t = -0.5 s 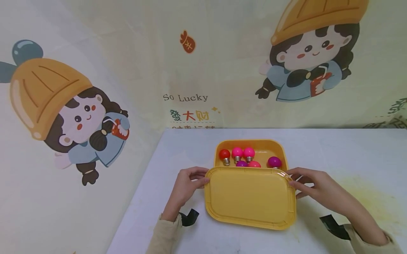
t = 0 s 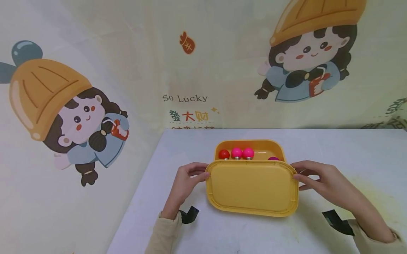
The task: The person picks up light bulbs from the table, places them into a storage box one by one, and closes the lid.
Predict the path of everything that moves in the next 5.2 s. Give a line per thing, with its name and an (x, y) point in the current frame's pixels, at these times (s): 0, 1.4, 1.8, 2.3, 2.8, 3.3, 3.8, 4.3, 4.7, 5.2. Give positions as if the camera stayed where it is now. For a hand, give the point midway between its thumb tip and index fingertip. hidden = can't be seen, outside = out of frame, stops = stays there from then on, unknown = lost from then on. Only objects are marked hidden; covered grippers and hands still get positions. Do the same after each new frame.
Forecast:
yellow plastic lid: (252, 188) (251, 165) (251, 162) (251, 160) (250, 155) (253, 154) (254, 157) (252, 156) stops
left hand: (209, 172) (208, 158) (207, 156) (207, 155) (208, 154) (210, 157) (212, 155) (211, 155) (210, 154) (213, 157)
right hand: (293, 176) (299, 160) (300, 158) (299, 156) (296, 154) (297, 152) (297, 152) (295, 155) (293, 155) (291, 157)

